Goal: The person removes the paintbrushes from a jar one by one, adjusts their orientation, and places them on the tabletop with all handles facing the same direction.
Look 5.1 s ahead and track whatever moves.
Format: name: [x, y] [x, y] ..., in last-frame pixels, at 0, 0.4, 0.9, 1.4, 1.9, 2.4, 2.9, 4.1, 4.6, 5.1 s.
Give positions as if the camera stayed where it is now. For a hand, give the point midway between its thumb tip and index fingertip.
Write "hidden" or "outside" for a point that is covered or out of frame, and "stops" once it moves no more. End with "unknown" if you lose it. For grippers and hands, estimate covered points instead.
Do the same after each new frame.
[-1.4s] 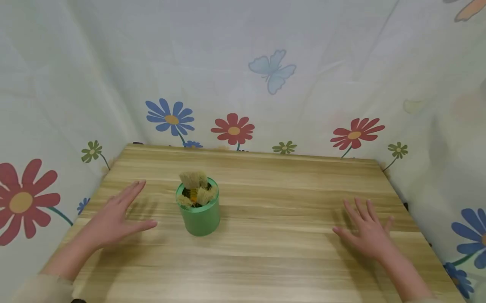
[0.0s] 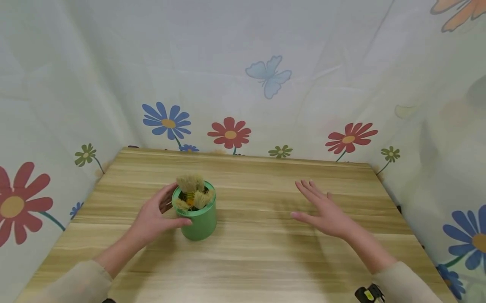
narrow orange-handled paintbrush: [200, 200] [200, 200] [200, 200] [200, 200] [200, 200] [201, 201] [200, 198] [248, 175] [248, 197] [244, 208]
right hand: [288, 196] [266, 193] [235, 193] [216, 193] [205, 195] [197, 198] [197, 189] [259, 146] [250, 170] [243, 178]

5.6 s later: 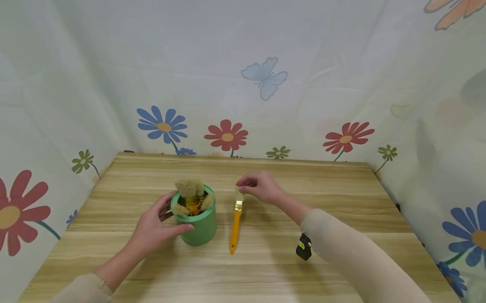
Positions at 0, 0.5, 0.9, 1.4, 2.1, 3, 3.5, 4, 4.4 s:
right hand: [234, 187] [232, 191] [235, 192] [236, 190] [239, 182] [216, 186] [205, 197] [202, 200] [203, 194]

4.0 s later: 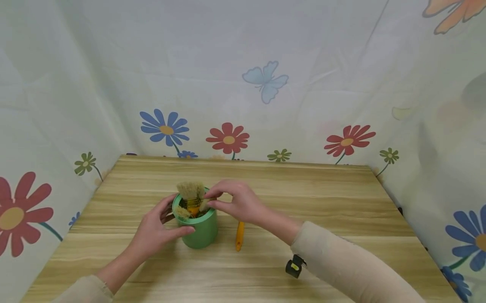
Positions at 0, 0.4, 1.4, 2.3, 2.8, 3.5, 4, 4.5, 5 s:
narrow orange-handled paintbrush: [205, 205] [205, 203] [220, 182] [264, 194] [267, 209] [264, 216] [262, 222] stops
right hand: [203, 201] [204, 196] [235, 159] [267, 169] [264, 184] [258, 185] [256, 190] stops

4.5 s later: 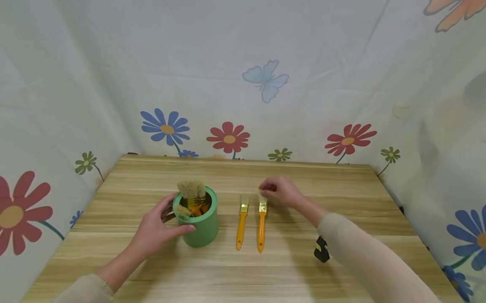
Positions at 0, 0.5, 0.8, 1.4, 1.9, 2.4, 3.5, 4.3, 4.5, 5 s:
narrow orange-handled paintbrush: [262, 222] [262, 222] [261, 222] [263, 235] stops
right hand: [256, 191] [255, 192] [255, 193] [255, 188] [240, 175] [218, 176] [191, 180] [195, 188] [193, 188] [186, 190]

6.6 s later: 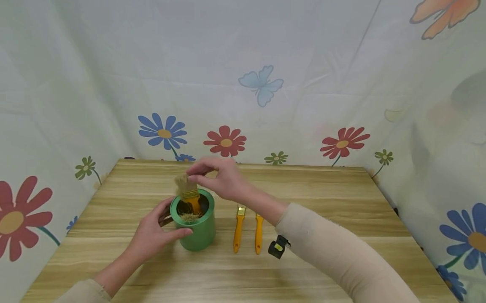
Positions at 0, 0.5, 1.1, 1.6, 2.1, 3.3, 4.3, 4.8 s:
wide orange-handled paintbrush: [193, 194] [202, 180] [238, 173] [264, 195] [274, 211] [279, 226] stops
right hand: [186, 176] [207, 153] [244, 144] [265, 167] [273, 181] [275, 195] [277, 194] [279, 192]

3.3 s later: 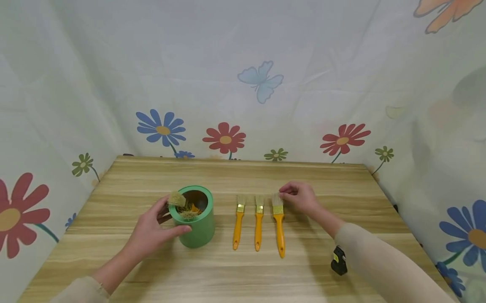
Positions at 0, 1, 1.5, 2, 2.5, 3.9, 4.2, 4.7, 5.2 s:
right hand: [275, 192] [276, 191] [279, 190] [284, 185] [288, 178] [217, 190] [209, 189] [200, 189] [188, 187]

